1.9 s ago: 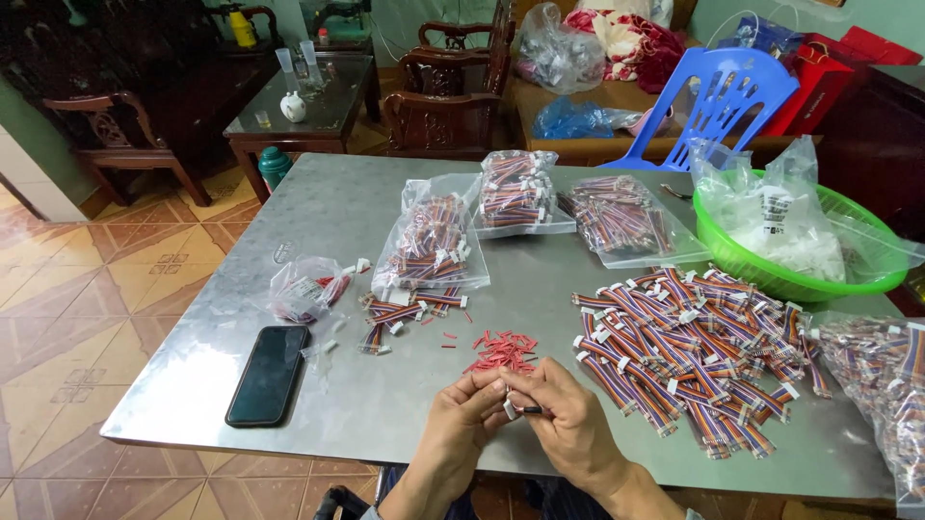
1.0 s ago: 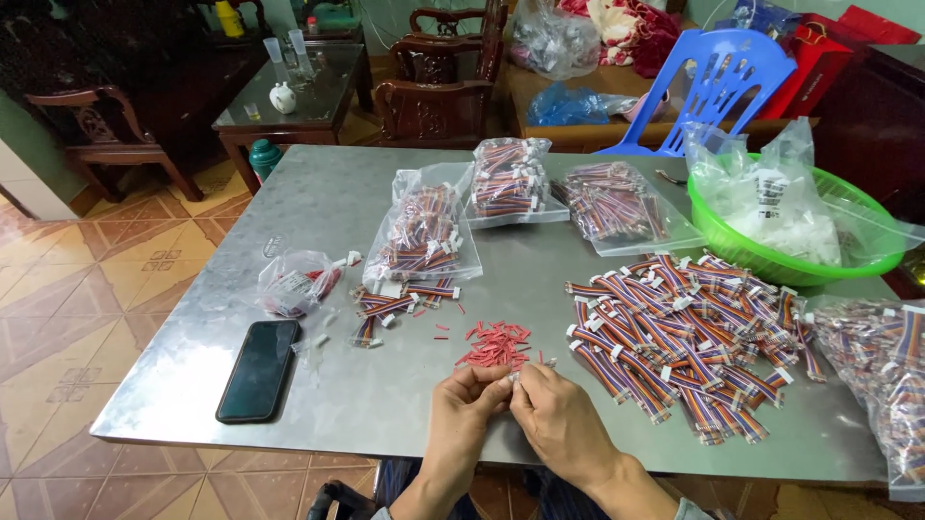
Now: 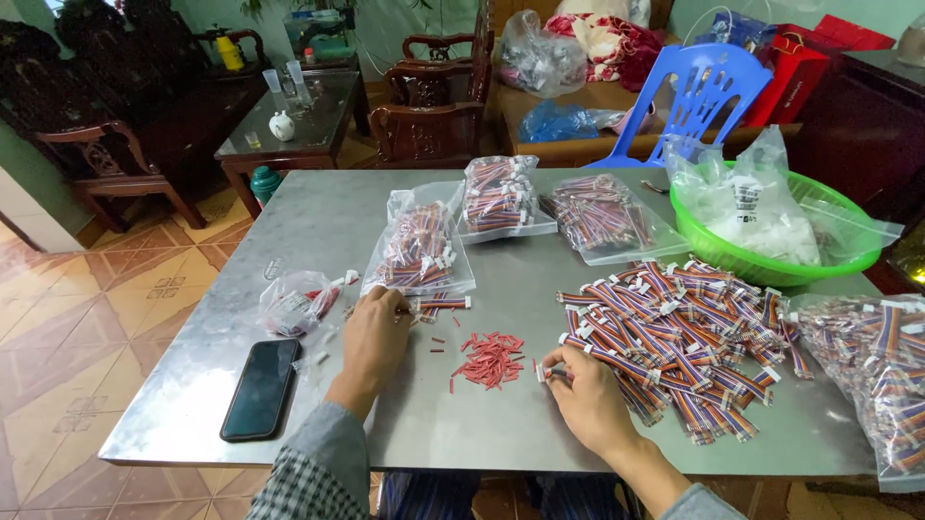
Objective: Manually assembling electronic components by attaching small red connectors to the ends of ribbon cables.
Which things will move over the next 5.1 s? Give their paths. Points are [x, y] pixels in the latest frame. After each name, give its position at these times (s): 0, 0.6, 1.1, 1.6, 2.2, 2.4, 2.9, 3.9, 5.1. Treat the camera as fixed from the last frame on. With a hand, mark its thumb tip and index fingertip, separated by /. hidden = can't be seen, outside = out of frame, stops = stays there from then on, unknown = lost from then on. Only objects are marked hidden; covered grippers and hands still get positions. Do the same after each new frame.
short folded cable with white plug: [552, 371] [545, 365] [551, 373] [517, 400] [531, 387] [533, 387] [538, 388] [547, 367] [533, 389]
striped ribbon cable: [410, 312] [451, 358] [489, 340] [503, 376] [510, 383] [511, 383] [527, 379] hidden hidden
striped ribbon cable: [445, 303] [445, 303] [445, 303] [445, 303] [445, 303] [445, 303] [445, 303] [437, 295] [469, 367]
left hand: [404, 316]/[407, 313] [436, 345]/[435, 340] [463, 364]/[462, 351] [493, 374]/[496, 361] [500, 380]/[503, 371] [502, 382]/[506, 373] [507, 380]/[509, 374] [413, 277]/[423, 264] [469, 374]/[472, 361]
right hand: [549, 377]/[544, 372] [549, 362]/[552, 366] [540, 367]/[527, 360] [516, 383]/[505, 364] [522, 384]/[536, 401] [516, 385]/[532, 403] [527, 395]/[529, 380] [545, 371]/[534, 368] [511, 390]/[510, 364]

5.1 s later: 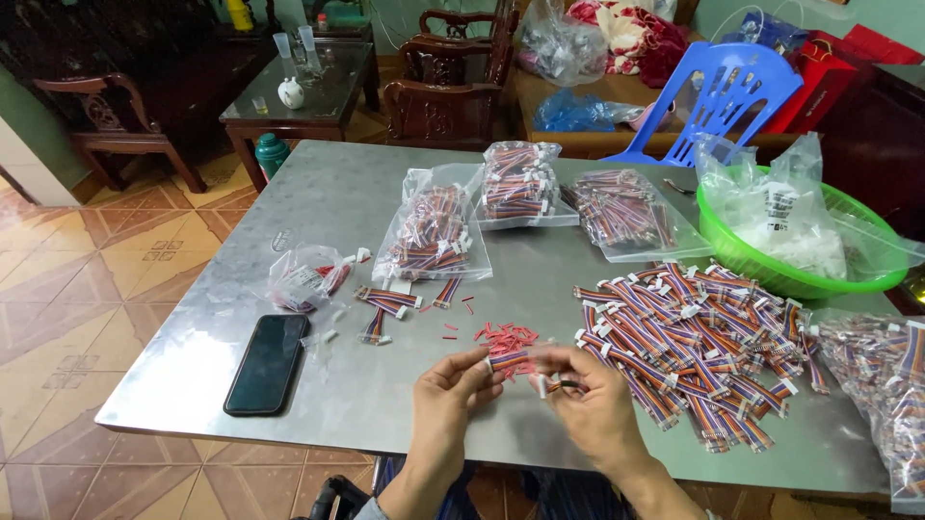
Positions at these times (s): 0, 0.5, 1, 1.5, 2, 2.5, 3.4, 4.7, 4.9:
short folded cable with white plug: [554, 384] [525, 408] [531, 396] [537, 386] [594, 340] [532, 350] [542, 397] [542, 388] [542, 389]
striped ribbon cable: [509, 360] [506, 379] [519, 377] [527, 373] [599, 361] hidden hidden hidden hidden
striped ribbon cable: [392, 296] [392, 296] [392, 296] [392, 296] [392, 296] [417, 309] [523, 363] [534, 370] [531, 370]
left hand: [487, 365]/[489, 351] [505, 376]/[514, 369] [509, 377]/[514, 368] [510, 372]/[513, 366] [402, 325]/[412, 316] [429, 337]/[434, 323] [502, 362]/[505, 351] [513, 367]/[518, 359] [512, 364]/[515, 359]
right hand: [530, 384]/[530, 357] [517, 389]/[502, 363] [526, 381]/[542, 401] [515, 395]/[526, 363] [601, 344]/[592, 332] [548, 350]/[540, 349] [535, 378]/[529, 354] [546, 387]/[519, 353] [548, 391]/[519, 356]

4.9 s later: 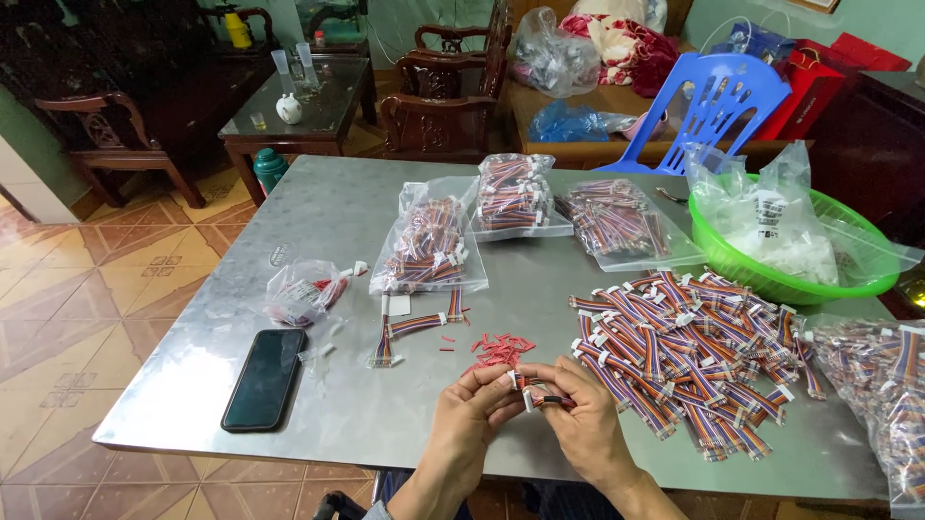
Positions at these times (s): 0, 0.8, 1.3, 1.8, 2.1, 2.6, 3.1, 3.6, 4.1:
short folded cable with white plug: [541, 400] [536, 396] [546, 382] [556, 368] [561, 361] [554, 378] [544, 370] [562, 390] [531, 409]
striped ribbon cable: [529, 381] [532, 380] [531, 386] [529, 376] [590, 369] hidden hidden hidden hidden
striped ribbon cable: [416, 324] [416, 324] [416, 324] [416, 324] [416, 324] [428, 314] [463, 332] [511, 361] [517, 381]
left hand: [511, 376]/[514, 371] [512, 381]/[515, 375] [517, 387]/[518, 379] [502, 379]/[504, 372] [482, 380]/[493, 367] [437, 323]/[440, 309] [438, 329]/[434, 314] [478, 369]/[477, 360] [504, 380]/[504, 369]
right hand: [547, 402]/[518, 368] [520, 411]/[519, 377] [530, 390]/[548, 409] [515, 402]/[529, 359] [574, 377]/[575, 369] [551, 391]/[539, 379] [545, 365]/[543, 367] [560, 376]/[537, 370] [525, 392]/[517, 367]

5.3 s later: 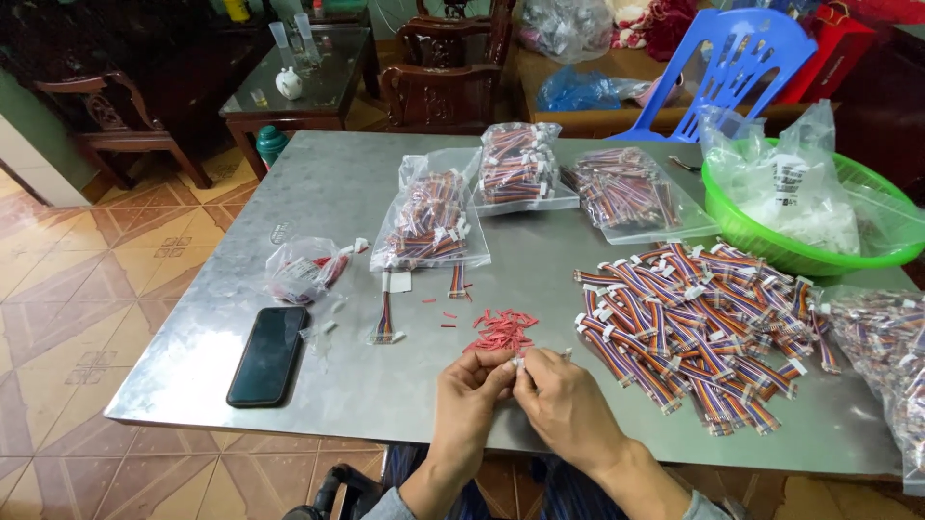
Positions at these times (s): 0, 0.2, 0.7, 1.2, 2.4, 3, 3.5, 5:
short folded cable with white plug: [534, 376] [534, 374] [599, 341] [559, 365] stops
striped ribbon cable: [519, 363] [519, 359] [609, 349] hidden hidden hidden hidden hidden
striped ribbon cable: [384, 312] [384, 312] [384, 312] [384, 312] [384, 312] [384, 312] [384, 312] [330, 253]
clear zip bag of ribbon cables: [429, 215] [429, 215] [429, 215] [429, 215] [439, 231] [436, 192] stops
left hand: [514, 364]/[514, 356] [505, 357]/[506, 347] [401, 343]/[398, 339] [447, 279]/[432, 247] [415, 176]/[431, 186] [431, 113]/[423, 130] [406, 188]/[424, 153] [334, 281]/[335, 271]
right hand: [524, 371]/[532, 387] [515, 383]/[522, 352] [578, 358]/[585, 332] [542, 375]/[555, 375] [536, 373]/[550, 367] [537, 368]/[550, 365] [540, 365]/[555, 365] [542, 369]/[557, 369]

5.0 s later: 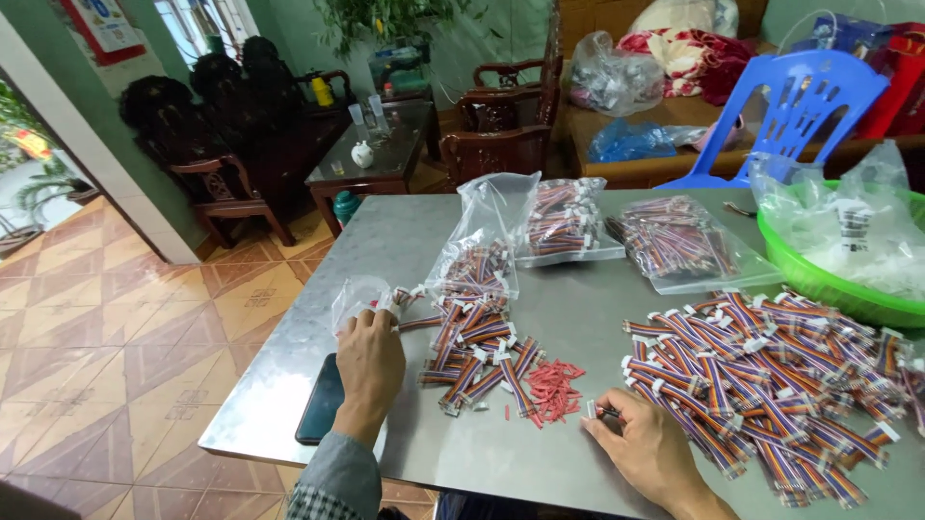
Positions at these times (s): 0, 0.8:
short folded cable with white plug: [601, 413] [662, 362]
striped ribbon cable: [384, 306] [384, 338]
left hand: [389, 330]/[390, 321] [518, 426]/[501, 364]
right hand: [586, 423]/[602, 424] [658, 369]/[654, 351]

